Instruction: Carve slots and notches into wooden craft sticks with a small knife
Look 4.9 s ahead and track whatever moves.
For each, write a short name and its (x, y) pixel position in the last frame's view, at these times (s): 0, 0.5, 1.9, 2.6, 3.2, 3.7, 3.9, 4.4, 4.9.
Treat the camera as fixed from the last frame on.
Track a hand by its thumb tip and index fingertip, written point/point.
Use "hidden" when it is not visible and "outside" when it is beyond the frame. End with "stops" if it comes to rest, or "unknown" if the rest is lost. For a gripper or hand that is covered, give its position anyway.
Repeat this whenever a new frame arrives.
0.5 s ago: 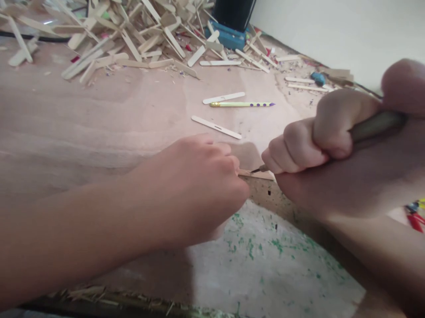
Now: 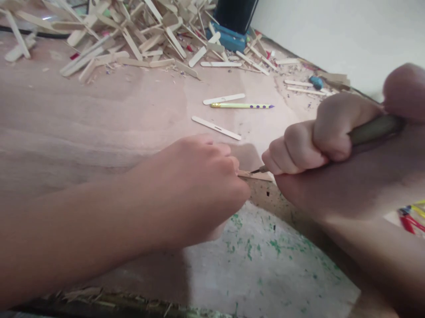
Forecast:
small carving knife with olive handle: (324, 147) (313, 157) (307, 166) (330, 141) (324, 143) (324, 144) (322, 144) (309, 146) (334, 145)
left hand: (230, 192)/(221, 188) (224, 193)/(214, 197) (231, 190)/(217, 197) (230, 189)/(222, 189) (230, 189)/(221, 190) (230, 189)/(220, 190) (228, 189)/(219, 191) (227, 191)/(216, 198) (226, 190)/(225, 191)
right hand: (352, 79)/(374, 152) (303, 93)/(326, 155) (303, 91)/(338, 146) (317, 46)/(381, 150) (302, 25)/(363, 155) unknown

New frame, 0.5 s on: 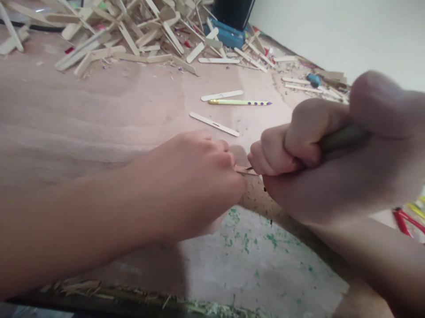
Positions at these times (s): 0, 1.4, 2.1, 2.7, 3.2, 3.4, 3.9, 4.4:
small carving knife with olive handle: (309, 150) (304, 159) (326, 134) (320, 135) (320, 135) (318, 135) (306, 139) (330, 137)
left hand: (223, 188)/(213, 192) (229, 185)/(215, 192) (229, 184)/(221, 185) (229, 183)/(220, 185) (228, 184)/(219, 186) (227, 184)/(218, 186) (226, 186)/(215, 193) (225, 185)/(223, 186)
right hand: (300, 86)/(322, 148) (300, 85)/(333, 139) (314, 38)/(374, 141) (299, 16)/(357, 147) unknown

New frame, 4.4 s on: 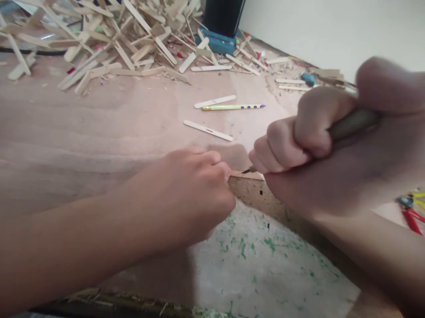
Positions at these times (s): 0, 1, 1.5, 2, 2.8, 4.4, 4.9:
small carving knife with olive handle: (311, 142) (298, 141) (300, 142) (288, 148) (321, 133) (299, 166) (295, 176)
left hand: (219, 190)/(219, 191) (224, 188)/(216, 191) (229, 187)/(214, 192) (218, 191)/(209, 200) (223, 189)/(212, 193) (226, 187)/(211, 193) (224, 188)/(208, 200)
right hand: (274, 60)/(358, 141) (268, 60)/(338, 153) (242, 54)/(333, 140) (279, 86)/(324, 158) unknown

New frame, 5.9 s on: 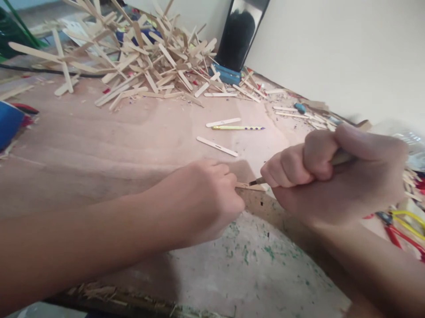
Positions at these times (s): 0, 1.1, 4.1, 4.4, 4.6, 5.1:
small carving knife with olive handle: (302, 169) (291, 176) hidden (357, 193) (321, 177) (312, 189)
left hand: (232, 199)/(217, 207) (232, 198)/(216, 208) (228, 199)/(218, 197) (225, 188)/(223, 191) (229, 184)/(223, 192) (228, 180)/(232, 189)
right hand: (323, 128)/(341, 176) (306, 151)/(324, 186) unknown

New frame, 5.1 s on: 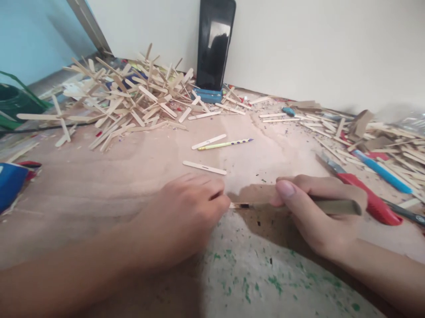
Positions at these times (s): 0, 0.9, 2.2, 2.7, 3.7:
small carving knife with olive handle: (299, 207) (287, 196) (290, 198) (291, 188) (265, 179)
left hand: (217, 202)/(224, 210) (220, 203)/(213, 221) (218, 203)/(212, 221) (215, 205)/(213, 216) (211, 198)/(210, 216)
right hand: (274, 179)/(278, 214) (256, 169)/(265, 203) (265, 170)/(268, 199) (305, 145)/(265, 189) (280, 111)/(301, 183)

